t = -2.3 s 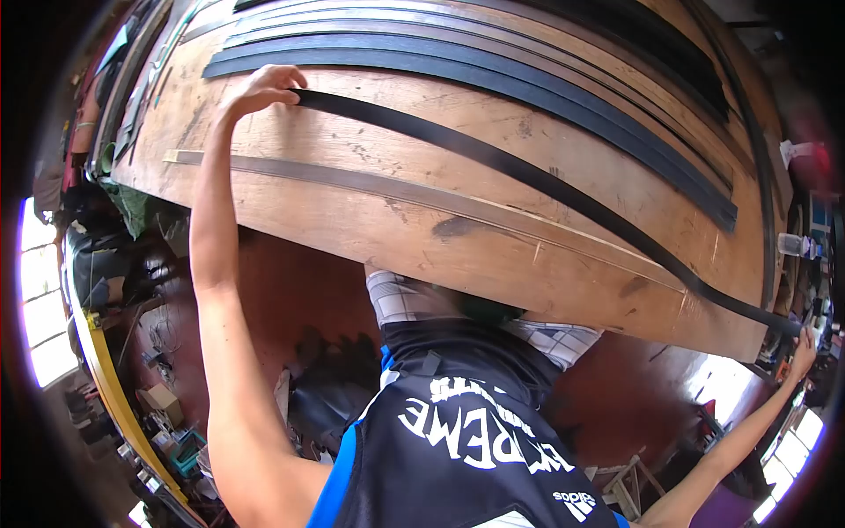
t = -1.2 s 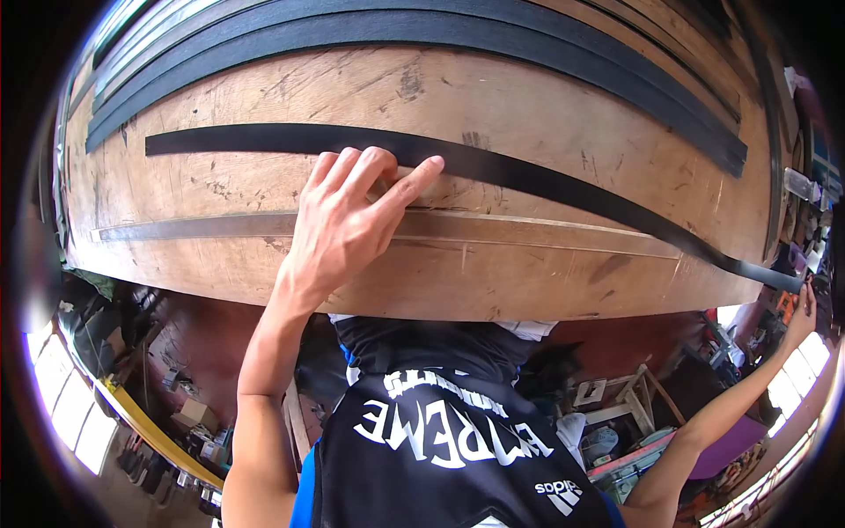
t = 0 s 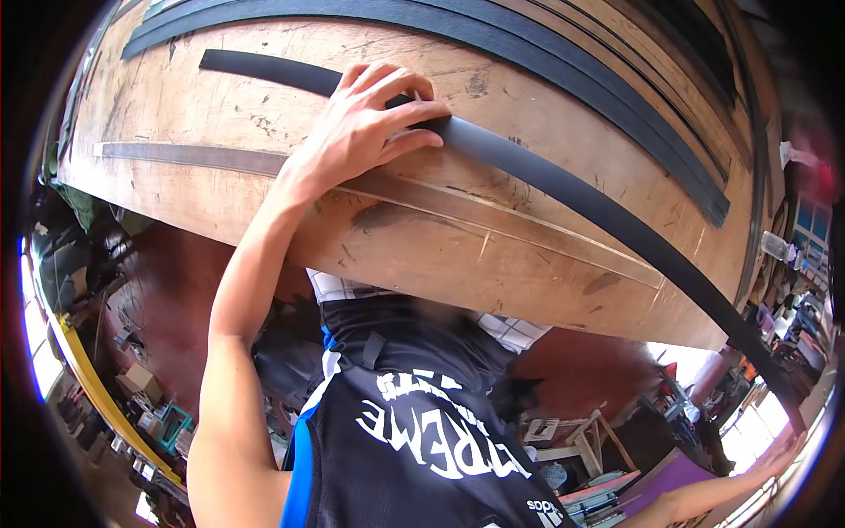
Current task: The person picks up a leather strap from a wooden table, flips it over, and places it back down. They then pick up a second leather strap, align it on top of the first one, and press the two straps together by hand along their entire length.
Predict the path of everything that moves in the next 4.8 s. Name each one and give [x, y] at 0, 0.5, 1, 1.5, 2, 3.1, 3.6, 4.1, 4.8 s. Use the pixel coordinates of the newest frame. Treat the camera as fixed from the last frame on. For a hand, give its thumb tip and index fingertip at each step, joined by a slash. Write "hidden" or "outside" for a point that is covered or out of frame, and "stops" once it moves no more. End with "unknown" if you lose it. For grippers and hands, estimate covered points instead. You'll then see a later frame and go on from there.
long black leather strap: [554, 182] [592, 242] [627, 361] [643, 335] [782, 174] [745, 193] [769, 145] stops
long black leather strap: [508, 40] [508, 40] [508, 40] [508, 40] [508, 40] [508, 40] [508, 57] [480, 37] [514, 35]
left hand: [433, 138]/[445, 106] [432, 106]/[437, 101] [465, 201]/[463, 161] [646, 185]/[674, 204] unknown
right hand: [791, 416]/[793, 412] [765, 427]/[768, 418] [699, 445]/[702, 444] [653, 484]/[650, 484] [720, 433]/[720, 431] [742, 304]/[746, 304] [712, 225]/[718, 219] [719, 208]/[725, 205] [777, 220]/[782, 210]

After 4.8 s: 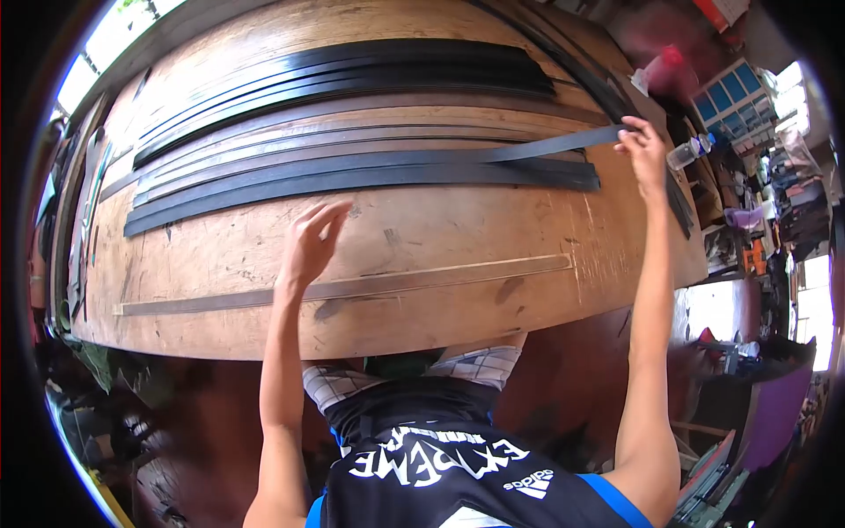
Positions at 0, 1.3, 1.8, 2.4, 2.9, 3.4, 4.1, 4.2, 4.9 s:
long black leather strap: [376, 164] [341, 293] [347, 330] [374, 334] [377, 332] [389, 326] [395, 325] [391, 326] [490, 319]
left hand: [343, 214]/[349, 202] [157, 333]/[156, 334] [156, 339]/[157, 335] [147, 330]/[145, 323] [286, 366]/[284, 345] [288, 367]/[292, 348] [283, 363]/[283, 349] [282, 360]/[279, 349] [266, 349]/[273, 325]
right hand: [620, 131]/[620, 121] [746, 234]/[747, 230] [713, 244]/[715, 239] [729, 255]/[726, 247] [738, 256]/[739, 247] [731, 259]/[731, 253] [734, 257]/[733, 252] [738, 255]/[737, 248] [731, 266]/[733, 256]

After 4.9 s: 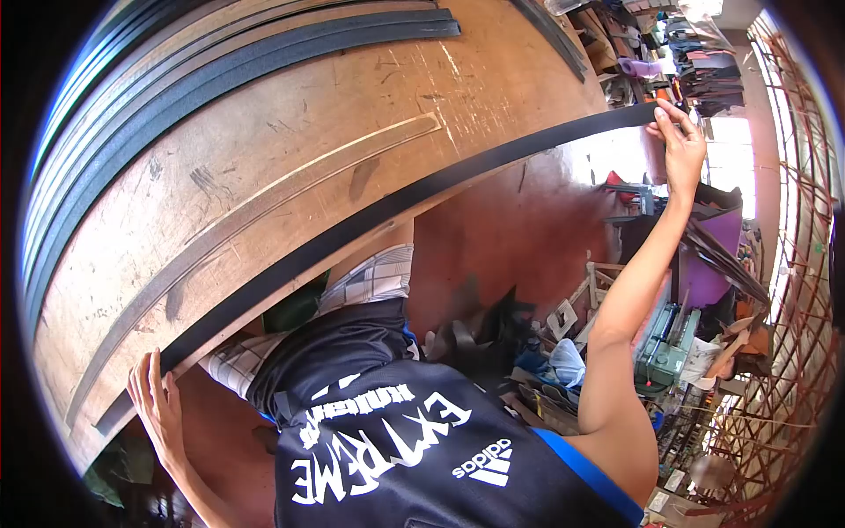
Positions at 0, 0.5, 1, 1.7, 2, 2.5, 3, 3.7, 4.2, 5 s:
long black leather strap: [357, 226] [355, 223] [264, 276] [235, 297] [235, 297] [235, 298] [218, 314] [234, 315] [247, 322] [217, 293]
long brown leather strap: [218, 235] [218, 235] [218, 235] [183, 269] [181, 273] [181, 273] [181, 273] [233, 231] [217, 263] [214, 263]
left hand: [161, 376]/[150, 350] [162, 377]/[154, 362] [118, 420]/[111, 413] [121, 351]/[109, 329] [143, 356]/[129, 334] [162, 365]/[152, 345] [201, 328]/[192, 303] [276, 282]/[276, 242] [284, 290]/[282, 251] [243, 267]/[239, 232]
right hand: [657, 110]/[656, 100] [685, 101]/[685, 91] [542, 128]/[538, 116] [406, 158]/[401, 137] [431, 173]/[418, 151] [410, 202]/[399, 180] [384, 220]/[372, 196] [393, 191]/[385, 167] [396, 195]/[384, 175] [371, 195]/[366, 175]

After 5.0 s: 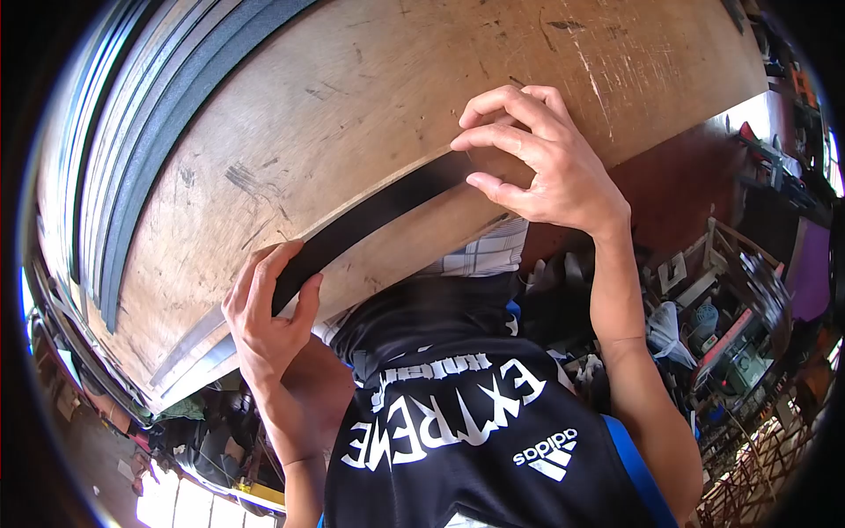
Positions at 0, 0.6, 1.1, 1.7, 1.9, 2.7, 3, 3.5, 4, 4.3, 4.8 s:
long black leather strap: [293, 272] [296, 270] [294, 269] [293, 272] [293, 273] [297, 283] [302, 290] [312, 288] [314, 279] [316, 277] [307, 291]
right hand: [476, 177]/[467, 152] [476, 174]/[466, 146] [476, 172]/[466, 145] [472, 171]/[465, 145] [472, 169]/[466, 144] [474, 171]/[458, 142] [451, 182]/[435, 167] [437, 188]/[422, 179] [435, 187]/[417, 181] [418, 196]/[404, 191] [417, 197]/[400, 191]

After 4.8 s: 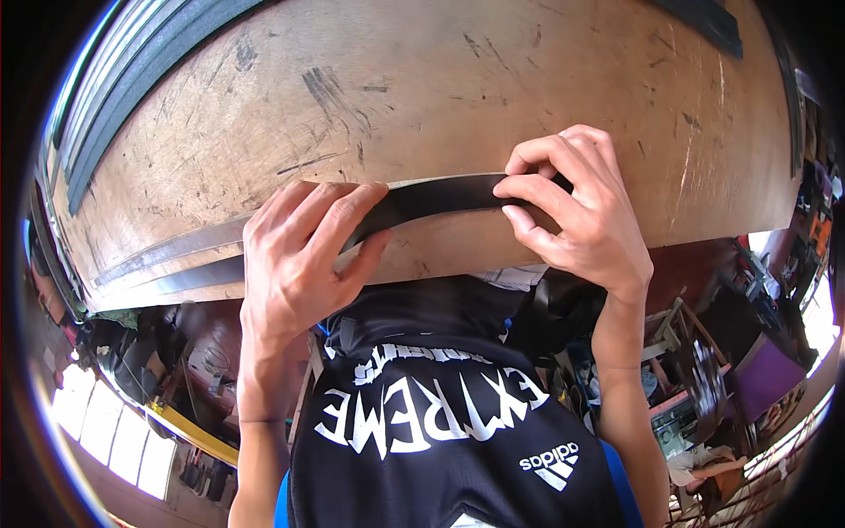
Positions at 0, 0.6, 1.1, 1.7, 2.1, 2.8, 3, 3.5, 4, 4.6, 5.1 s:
long black leather strap: [317, 242] [315, 240] [307, 248] [302, 244] [301, 248] [297, 254] [294, 250] [292, 248] [301, 254] [274, 271] [294, 248]
left hand: [369, 232]/[376, 189] [371, 230]/[378, 189] [376, 225]/[379, 188] [373, 235]/[379, 187] [371, 234]/[380, 188] [376, 228]/[383, 189] [375, 230]/[382, 188] [374, 232]/[383, 187] [375, 219]/[380, 183] [381, 231]/[382, 190] [334, 254]/[328, 207]
right hand: [516, 205]/[511, 194] [508, 199]/[498, 184] [480, 211]/[467, 197] [462, 208]/[454, 200] [456, 211]/[448, 200] [433, 209]/[420, 193] [437, 211]/[424, 195] [437, 212]/[421, 196] [428, 250]/[447, 153] [422, 235]/[421, 181] [478, 221]/[477, 181]

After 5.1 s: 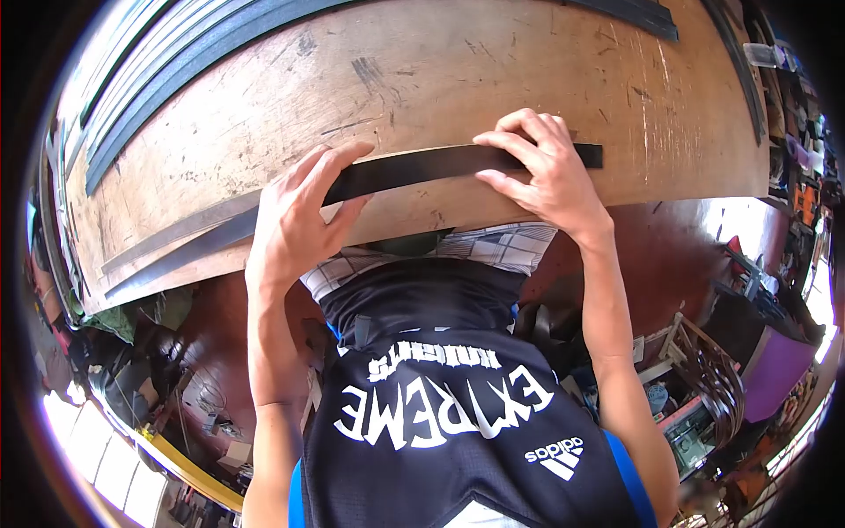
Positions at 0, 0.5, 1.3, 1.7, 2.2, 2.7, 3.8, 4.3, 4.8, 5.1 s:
long black leather strap: [330, 190] [380, 175] [386, 171] [382, 173] [379, 175] [375, 175] [362, 177] [356, 181] stops
left hand: [364, 197]/[367, 149] [382, 196]/[403, 165] stops
right hand: [481, 176]/[479, 141] [520, 179]/[518, 160] [521, 174]/[517, 160] [502, 177]/[499, 163] [498, 179]/[491, 165] [486, 178]/[478, 166] [449, 181]/[438, 163] stops

